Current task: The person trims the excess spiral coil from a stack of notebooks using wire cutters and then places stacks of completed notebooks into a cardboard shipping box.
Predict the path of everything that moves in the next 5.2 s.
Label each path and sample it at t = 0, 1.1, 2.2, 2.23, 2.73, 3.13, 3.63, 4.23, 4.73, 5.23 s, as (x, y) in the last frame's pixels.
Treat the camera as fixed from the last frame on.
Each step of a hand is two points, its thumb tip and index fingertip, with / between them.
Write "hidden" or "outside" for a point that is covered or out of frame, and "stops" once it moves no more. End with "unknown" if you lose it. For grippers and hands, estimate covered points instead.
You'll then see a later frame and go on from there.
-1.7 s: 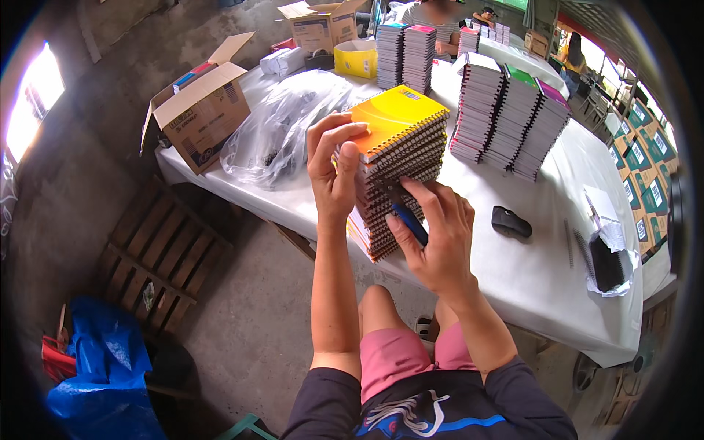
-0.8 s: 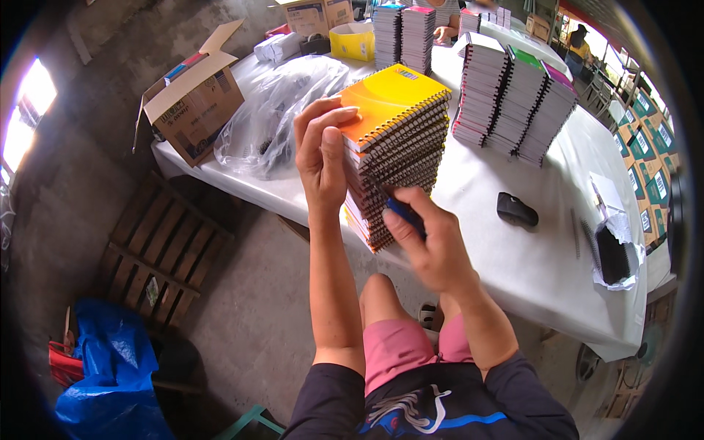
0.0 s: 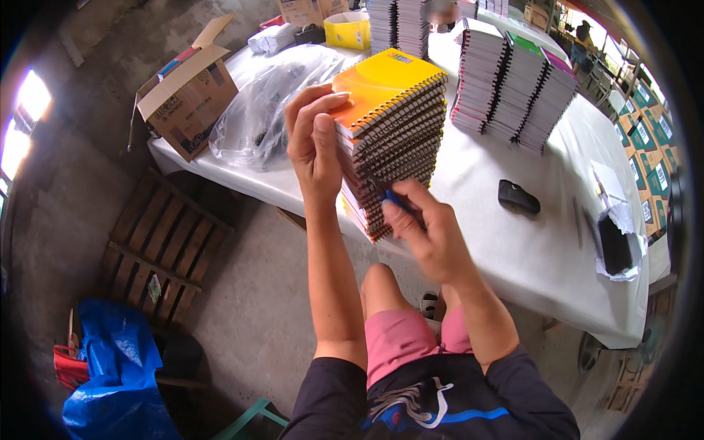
blue-handled wire cutters: (394, 199) (392, 207) (395, 212) (395, 212) (397, 221) (392, 222) (396, 220) (388, 222) (388, 226) (390, 233)
left hand: (325, 113)/(343, 100) (324, 113)/(345, 99) (314, 116)/(336, 95) (314, 116)/(336, 95) (314, 112)/(334, 95) (315, 114)/(336, 93) (313, 114)/(333, 91) (308, 112)/(329, 89) (306, 112)/(324, 88) (295, 109)/(320, 84)
right hand: (384, 213)/(380, 196) (392, 199)/(383, 191) (387, 220)/(398, 183) (387, 220)/(396, 184) (383, 228)/(393, 196) (382, 225)/(391, 191) (385, 229)/(392, 202) (381, 228)/(389, 200) (380, 232)/(393, 201) (379, 237)/(391, 207)

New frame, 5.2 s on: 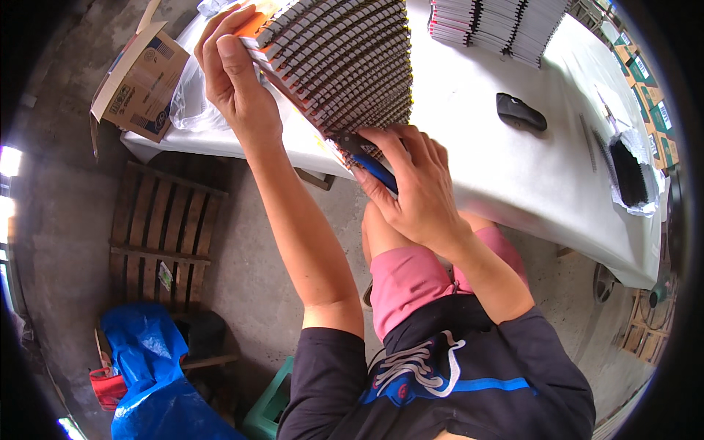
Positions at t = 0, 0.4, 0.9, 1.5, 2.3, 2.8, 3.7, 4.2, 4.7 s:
right hand: (358, 170)/(366, 132) (355, 173)/(354, 151) (360, 173)/(366, 143) (362, 176)/(366, 138) (370, 178)/(376, 140) (370, 174)/(371, 152) (364, 178)/(365, 161) (369, 181)/(374, 147) (362, 185)/(364, 161)

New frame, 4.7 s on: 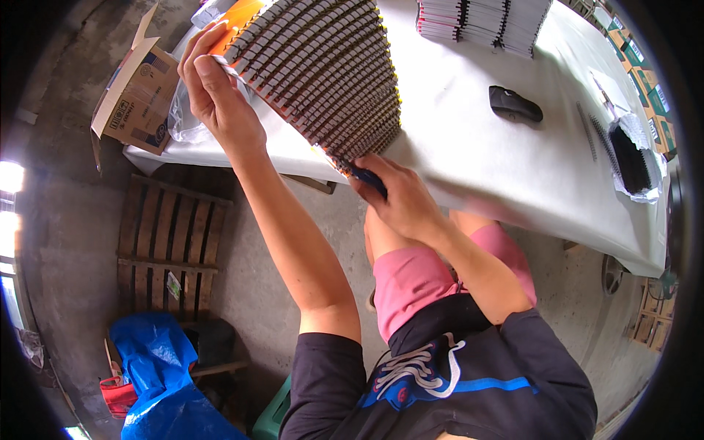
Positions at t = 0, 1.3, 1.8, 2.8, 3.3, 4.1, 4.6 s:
blue-handled wire cutters: (365, 176) (373, 180) (375, 194) (373, 190) (365, 187) (370, 184) (371, 189)
stack of yellow-orange spiral notebooks: (321, 69) (325, 82) (323, 86) stops
left hand: (192, 64)/(217, 30) (178, 66)/(201, 31) (176, 67)/(197, 33) (175, 64)/(197, 31) stops
right hand: (355, 188)/(356, 164) (369, 190)/(369, 158) (358, 183)/(358, 177) (366, 196)/(369, 168) (358, 195)/(359, 175) (366, 192)/(368, 165) (360, 188)/(365, 181)

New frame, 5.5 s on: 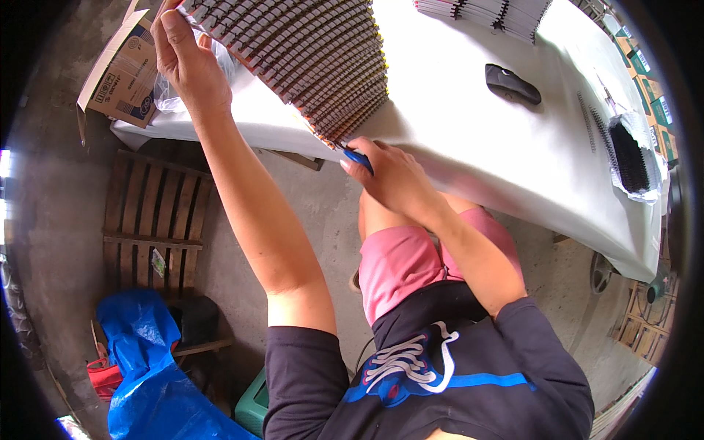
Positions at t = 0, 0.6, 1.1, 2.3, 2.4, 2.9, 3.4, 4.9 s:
blue-handled wire cutters: (356, 157) (358, 160) (365, 161) (441, 143) (506, 115) (530, 124) (541, 124) (541, 124)
stack of yellow-orange spiral notebooks: (304, 49) (305, 50) (305, 46) (296, 33) (286, 39) (286, 39) (286, 39) (303, 44)
left hand: (154, 19)/outside (153, 22)/outside (154, 21)/outside (160, 46)/(167, 5) (129, 77)/(119, 25) (262, 210)/(263, 212) (315, 196)/(311, 201) (298, 109)/(316, 100)
right hand: (351, 162)/(355, 150) (353, 167)/(356, 149) (364, 170)/(367, 147) (417, 160)/(422, 128) (468, 136)/(477, 105) (518, 131)/(516, 113) (528, 133)/(526, 118) (360, 51)/(324, 70)

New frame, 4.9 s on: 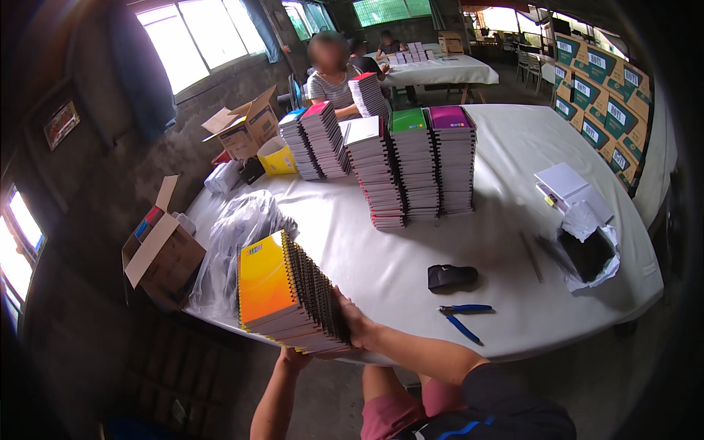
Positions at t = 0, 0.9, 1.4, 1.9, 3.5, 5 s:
stack of yellow-orange spiral notebooks: (292, 297) (310, 292) (308, 293) (316, 307) (316, 292) (299, 301)
left hand: (298, 330)/(311, 320) (292, 291)/(308, 286) (269, 306)/(297, 303) (269, 373)/(316, 359) (281, 297)/(313, 287) (226, 355)/(215, 299)
right hand: (334, 287)/(313, 299) (355, 356)/(367, 306) (381, 325)/(362, 311) (366, 310)/(354, 301) (346, 343)/(367, 307) (384, 254)/(350, 218)

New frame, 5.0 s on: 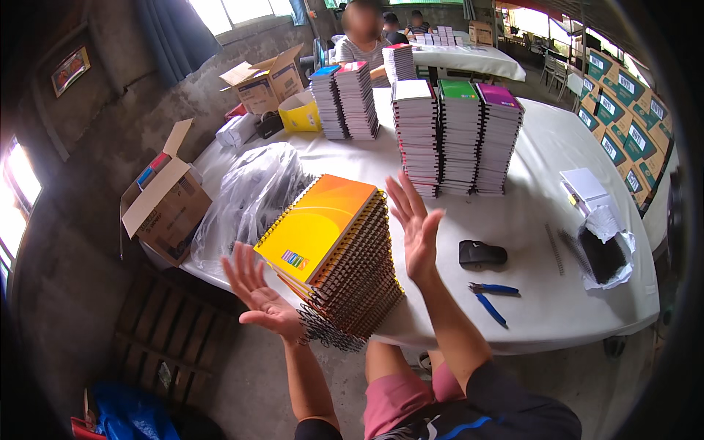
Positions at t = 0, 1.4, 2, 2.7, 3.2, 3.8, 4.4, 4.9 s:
stack of yellow-orange spiral notebooks: (332, 260) (321, 262) (317, 262) (317, 259) (338, 265) (349, 261) (344, 259) (314, 258)
left hand: (240, 322)/(227, 252) (271, 315)/(275, 284) (273, 278)/(297, 260) (291, 255)/(321, 246) (248, 283)/(241, 230) (271, 232)/(258, 202) (254, 282)/(287, 250) (275, 306)/(283, 281)
right hand: (444, 212)/(398, 173) (378, 228)/(352, 232) (408, 276)/(412, 233) (366, 309)/(388, 277) (404, 211)/(374, 196) (406, 177)/(376, 158) (423, 300)/(445, 243) (322, 358)/(344, 315)

